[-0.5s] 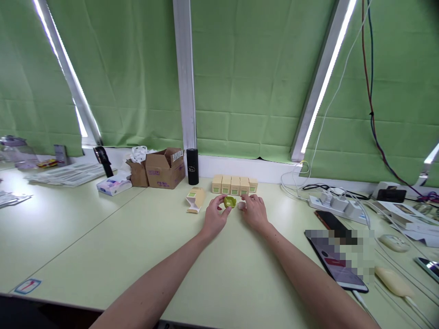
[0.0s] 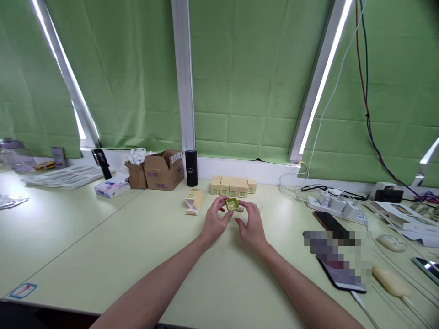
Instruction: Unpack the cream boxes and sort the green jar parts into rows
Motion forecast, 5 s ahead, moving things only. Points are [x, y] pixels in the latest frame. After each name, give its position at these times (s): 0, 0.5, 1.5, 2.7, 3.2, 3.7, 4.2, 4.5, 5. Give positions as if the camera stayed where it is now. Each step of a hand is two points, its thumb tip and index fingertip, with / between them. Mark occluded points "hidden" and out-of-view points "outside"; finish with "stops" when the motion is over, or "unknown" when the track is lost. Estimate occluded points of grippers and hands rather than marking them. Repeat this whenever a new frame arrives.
green jar base: [232, 205] [240, 211] [243, 211] [240, 215] [240, 215] [240, 215] [243, 213] [242, 211] [239, 213]
left hand: [233, 210]/[229, 200] [242, 214]/[240, 214] [235, 212]/[237, 207] [234, 214]/[235, 216] [234, 215]/[234, 217] [235, 216]/[236, 218] [236, 214]/[238, 214] [237, 218]/[238, 207] [237, 220]/[238, 205]

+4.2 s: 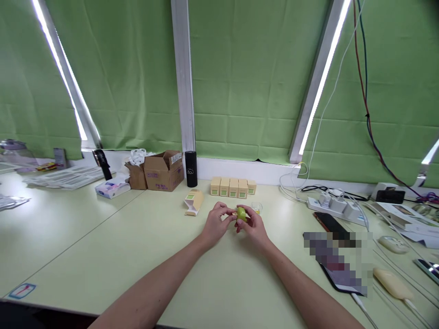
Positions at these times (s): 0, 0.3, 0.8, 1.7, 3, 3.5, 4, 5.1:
green jar base: [242, 214] [241, 212] [238, 214] [238, 217] [237, 216] [237, 214] [229, 208] [216, 198]
left hand: [235, 215]/[237, 215] [237, 219]/[237, 208] [236, 221]/[237, 206] [238, 222]/[242, 211] [237, 219]/[241, 209] [236, 219]/[241, 210] [228, 213]/[229, 202] [213, 195]/[215, 202]
right hand: [237, 220]/[237, 208] [240, 214]/[238, 203] [242, 222]/[237, 207] [246, 217]/[239, 218] [244, 216]/[240, 221] [244, 217]/[240, 221] [242, 217]/[239, 222] [232, 209]/[229, 210]

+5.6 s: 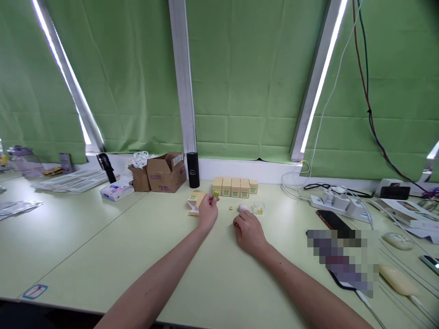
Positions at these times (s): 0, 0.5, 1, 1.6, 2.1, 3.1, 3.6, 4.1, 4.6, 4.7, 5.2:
green jar base: [216, 196] [223, 204] stops
cream box with green label: [254, 186] [254, 186] [254, 186] [254, 186] [254, 186] [261, 178] [238, 224] [240, 224] stops
left hand: [216, 196]/[217, 200] [218, 205]/[221, 210] [214, 208]/[218, 207] [230, 229]/[235, 227] [230, 229]/[233, 232] [231, 228]/[232, 232] [225, 220]/[232, 214] [223, 221]/[230, 222] [226, 225]/[231, 211] [233, 229]/[233, 211] [241, 229]/[237, 214]
right hand: [240, 227]/[236, 227] [241, 226]/[236, 229] [240, 226]/[236, 229] [248, 211]/[244, 209] [261, 190]/[257, 183] [265, 180]/[266, 171] [244, 228]/[242, 211] [254, 223]/[250, 215] [260, 219]/[254, 213] [258, 220]/[253, 213] [254, 219]/[251, 211]

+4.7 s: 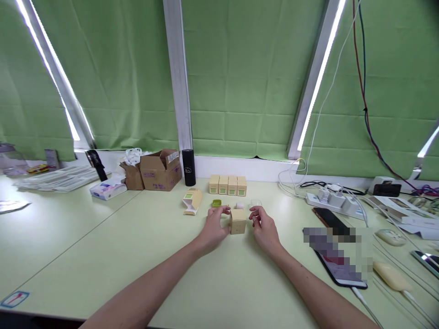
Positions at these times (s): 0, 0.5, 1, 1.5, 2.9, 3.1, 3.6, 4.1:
left hand: [229, 229]/[230, 210] [237, 228]/[233, 213] [231, 223]/[239, 217] [233, 224]/[241, 218] [235, 229]/[237, 218] [236, 230]/[236, 214] [236, 228]/[239, 214] [235, 228]/[237, 206]
right hand: [255, 219]/[250, 212] [251, 218]/[248, 210] [245, 225]/[245, 209] [243, 228]/[243, 210] [241, 226]/[242, 210] [247, 219]/[246, 208] [261, 212]/[258, 202] [262, 218]/[249, 206]

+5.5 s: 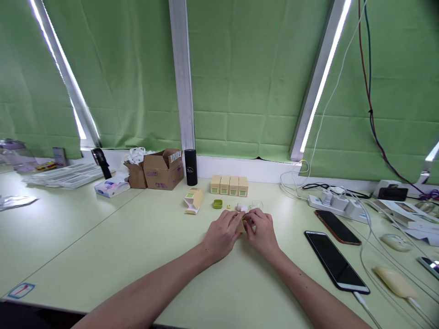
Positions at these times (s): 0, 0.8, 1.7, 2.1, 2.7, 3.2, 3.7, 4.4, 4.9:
cream box with green label: [241, 224] [239, 216] [228, 203] [230, 205] [236, 201] [237, 207] stops
green jar with clear lid: hidden [253, 217] [249, 225] [249, 228] stops
left hand: [239, 232]/[246, 213] [231, 224]/[237, 204] [226, 203]/[225, 198] [224, 202]/[229, 204] [226, 209]/[227, 196] [237, 219]/[235, 201] stops
right hand: [247, 222]/[244, 223] [258, 208]/[258, 213] [250, 217]/[248, 216] [245, 215]/[242, 209] [241, 204]/[240, 203] [244, 208]/[242, 206] stops

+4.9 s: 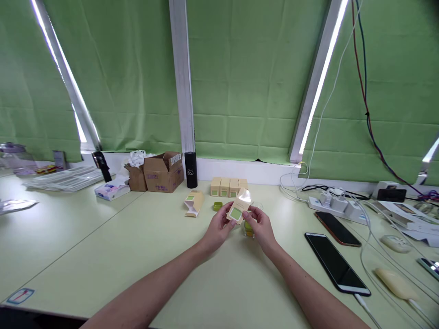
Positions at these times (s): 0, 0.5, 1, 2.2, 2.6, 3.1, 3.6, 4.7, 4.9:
cream box with green label: [238, 210] [238, 211] [240, 210] [241, 214] [241, 216] [240, 215] [241, 216] [204, 199] [204, 201]
left hand: [239, 219]/[238, 203] [239, 224]/[238, 203] [238, 221]/[236, 205] [238, 217]/[235, 207] [235, 216]/[234, 208] [236, 215]/[235, 211] [228, 217]/[233, 219] [199, 197]/[196, 198] [201, 199]/[198, 201]
right hand: [244, 211]/[243, 209] [244, 211]/[243, 209] [245, 210]/[244, 210] [244, 209]/[249, 208] [243, 211]/[243, 211] [244, 210]/[243, 209] [250, 216]/[250, 206] [256, 209]/[254, 209] [255, 210]/[253, 210]

